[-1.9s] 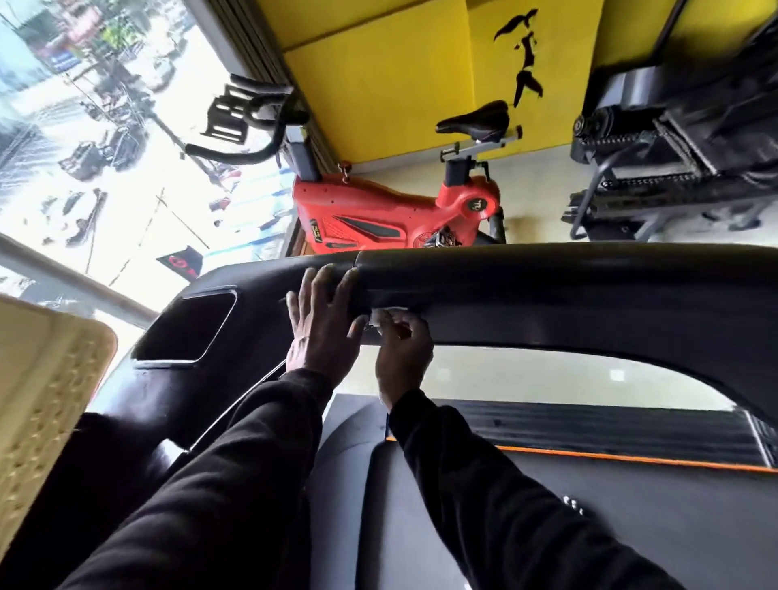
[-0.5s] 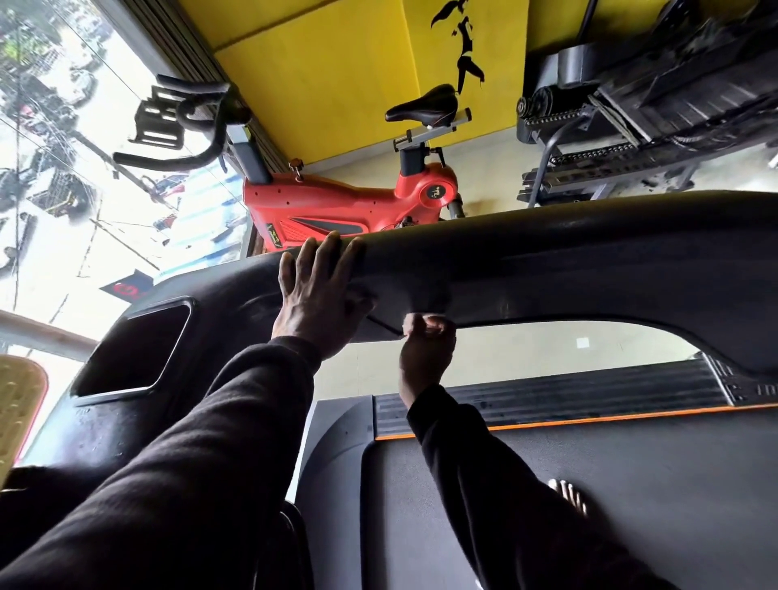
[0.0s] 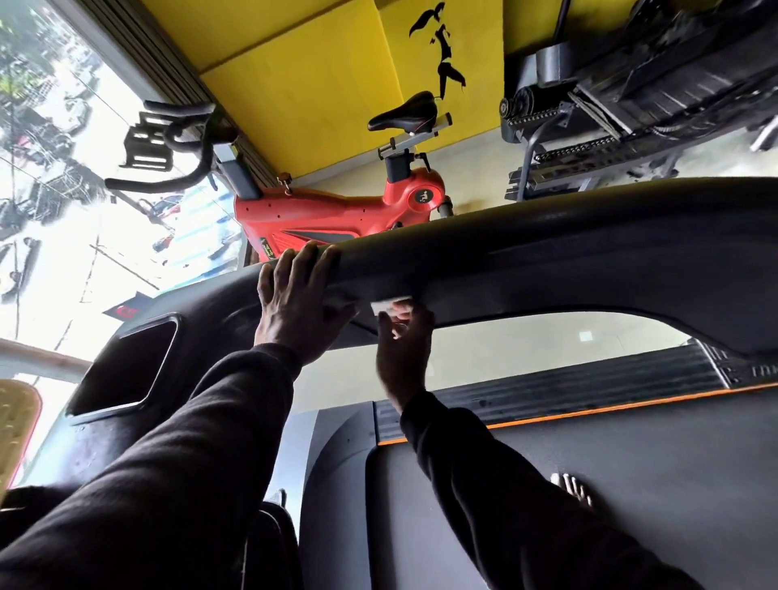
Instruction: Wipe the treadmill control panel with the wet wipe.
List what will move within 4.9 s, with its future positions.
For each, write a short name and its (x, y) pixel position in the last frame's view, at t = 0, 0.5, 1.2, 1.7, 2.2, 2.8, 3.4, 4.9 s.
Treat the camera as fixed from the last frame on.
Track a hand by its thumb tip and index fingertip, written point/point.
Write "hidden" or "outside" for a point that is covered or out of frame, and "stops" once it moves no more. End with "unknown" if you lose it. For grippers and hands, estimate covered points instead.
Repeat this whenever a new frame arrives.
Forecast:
small white wet wipe: (387, 307) (403, 311) (421, 301) (445, 312) (462, 297) (493, 291) (524, 286) (587, 291)
left hand: (355, 310)/(329, 252) (403, 294)/(383, 236) (404, 292)/(384, 234) (419, 289)/(403, 235) (464, 277)/(446, 224) (470, 279)/(451, 222) (525, 264)/(525, 212) (567, 262)/(580, 200)
right hand: (385, 320)/(395, 312) (403, 329)/(413, 314) (425, 309)/(434, 306) (449, 305)/(451, 307) (465, 311)/(472, 305) (485, 305)/(498, 297) (508, 302)/(521, 289) (564, 294)/(586, 283)

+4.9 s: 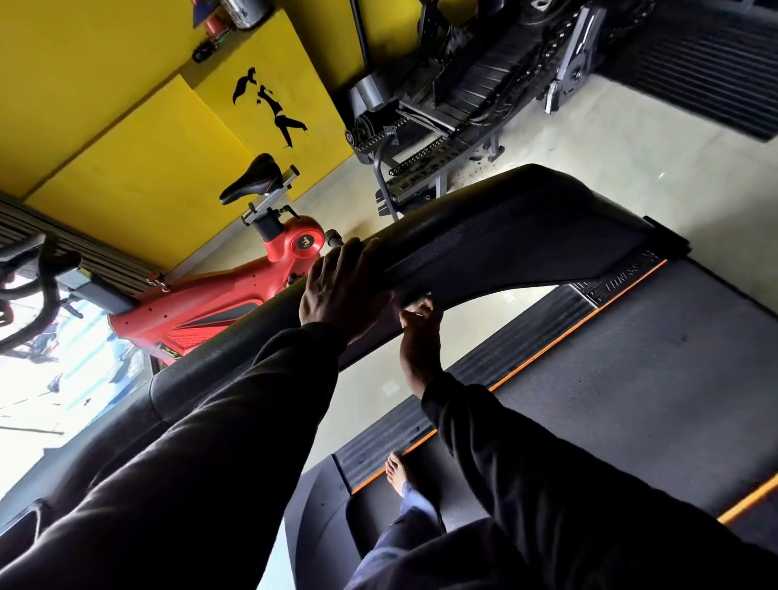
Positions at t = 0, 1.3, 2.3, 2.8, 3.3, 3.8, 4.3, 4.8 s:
small white wet wipe: (419, 304) (439, 273) (454, 292) (465, 278) (468, 266) (473, 274) (476, 285) (485, 271)
left hand: (388, 292)/(375, 241) (395, 290)/(379, 239) (432, 268)/(432, 211) (437, 267)/(435, 210) (444, 262)/(447, 208) (451, 259)/(454, 202) (454, 257)/(465, 196) (476, 244)/(493, 184)
right hand: (401, 315)/(418, 297) (410, 302)/(442, 275) (428, 290)/(449, 283) (437, 279)/(466, 265) (446, 277)/(461, 260) (443, 283)/(467, 267) (452, 290)/(475, 273) (460, 279)/(475, 266)

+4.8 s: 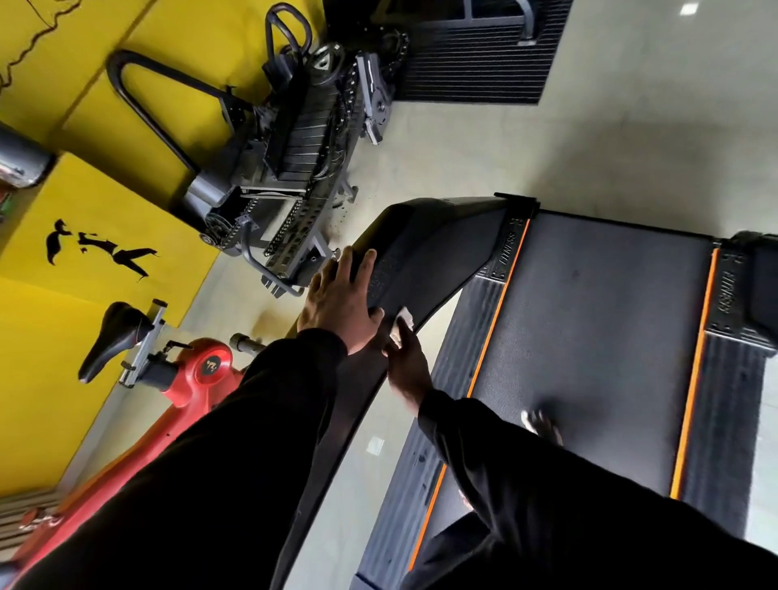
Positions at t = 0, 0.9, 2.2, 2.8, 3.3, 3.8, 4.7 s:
small white wet wipe: (402, 321) (406, 296) (425, 266) (436, 241) (445, 239) (448, 235) (448, 243)
left hand: (381, 306)/(366, 244) (396, 281)/(390, 222) (410, 263)/(407, 206) (419, 251)/(421, 201) (425, 241)/(428, 198) (434, 236)/(434, 196) (436, 233)/(437, 197)
right hand: (384, 342)/(391, 320) (393, 324)/(403, 299) (409, 280)/(420, 265) (422, 252)/(430, 244) (431, 248)/(439, 237) (434, 251)/(442, 235) (436, 260)/(444, 246)

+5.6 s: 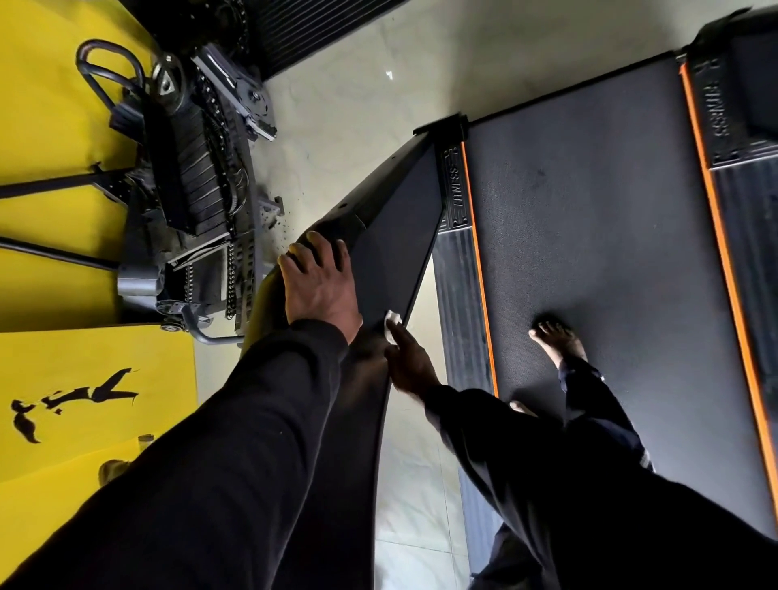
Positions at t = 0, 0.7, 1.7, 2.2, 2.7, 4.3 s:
small white wet wipe: hidden (407, 344) (402, 351) (395, 391) (388, 434) (379, 583)
left hand: (358, 306)/(335, 234) (397, 373)/(367, 332) (428, 424)/(364, 422) unknown

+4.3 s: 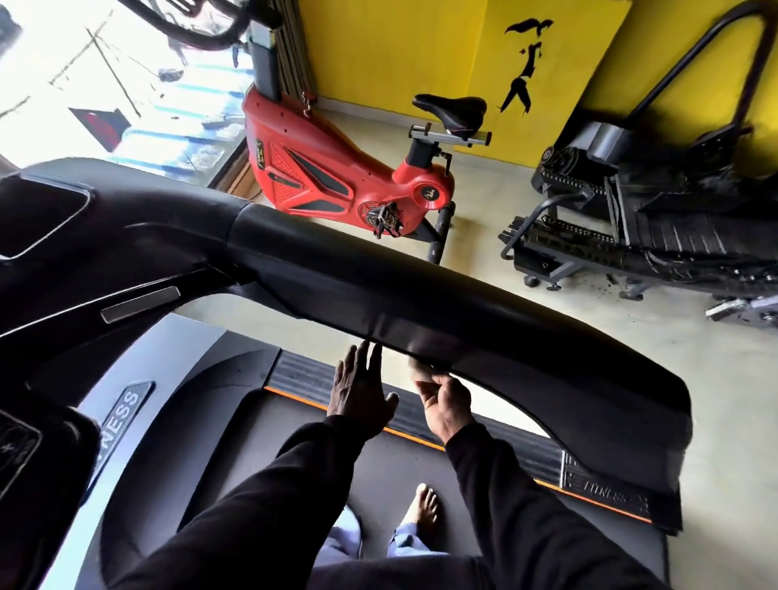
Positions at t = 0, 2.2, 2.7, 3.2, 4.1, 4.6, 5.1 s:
small white wet wipe: (422, 370) hidden (297, 337) (268, 318) (375, 326) (679, 466) outside

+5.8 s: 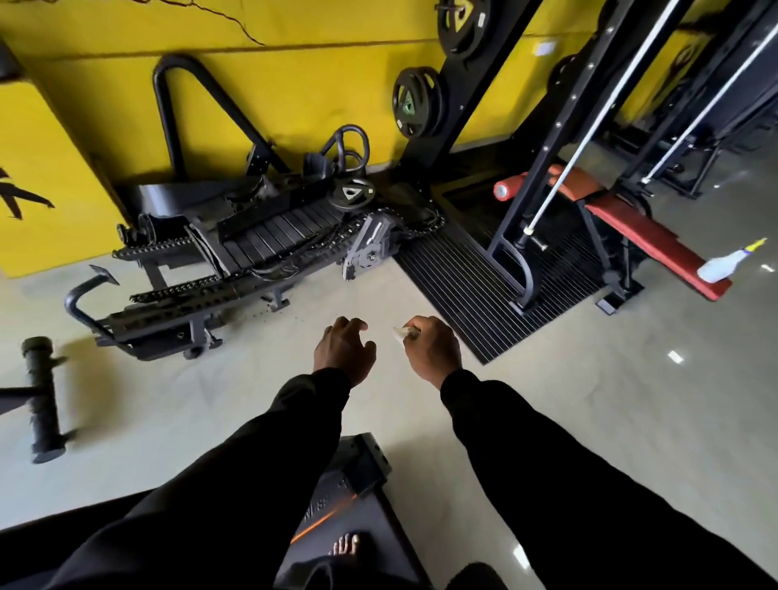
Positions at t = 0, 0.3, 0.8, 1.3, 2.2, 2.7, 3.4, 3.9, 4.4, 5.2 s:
small white wet wipe: (402, 333) (388, 285) (386, 263) (301, 217) (129, 342) (33, 482) outside outside outside outside
left hand: (369, 335)/(363, 319) (358, 297)/(350, 286) (361, 282)/(353, 276) (291, 237)/(283, 234) (134, 395)/(117, 412) (97, 496)/(56, 538) (39, 533)/(28, 584) outside outside outside
right hand: (413, 328)/(406, 330) (395, 283)/(402, 290) (383, 261)/(396, 264) (299, 214)/(303, 218) (114, 349)/(125, 338) (46, 470)/(42, 475) (17, 515)/(17, 517) (8, 522)/(7, 523) outside outside

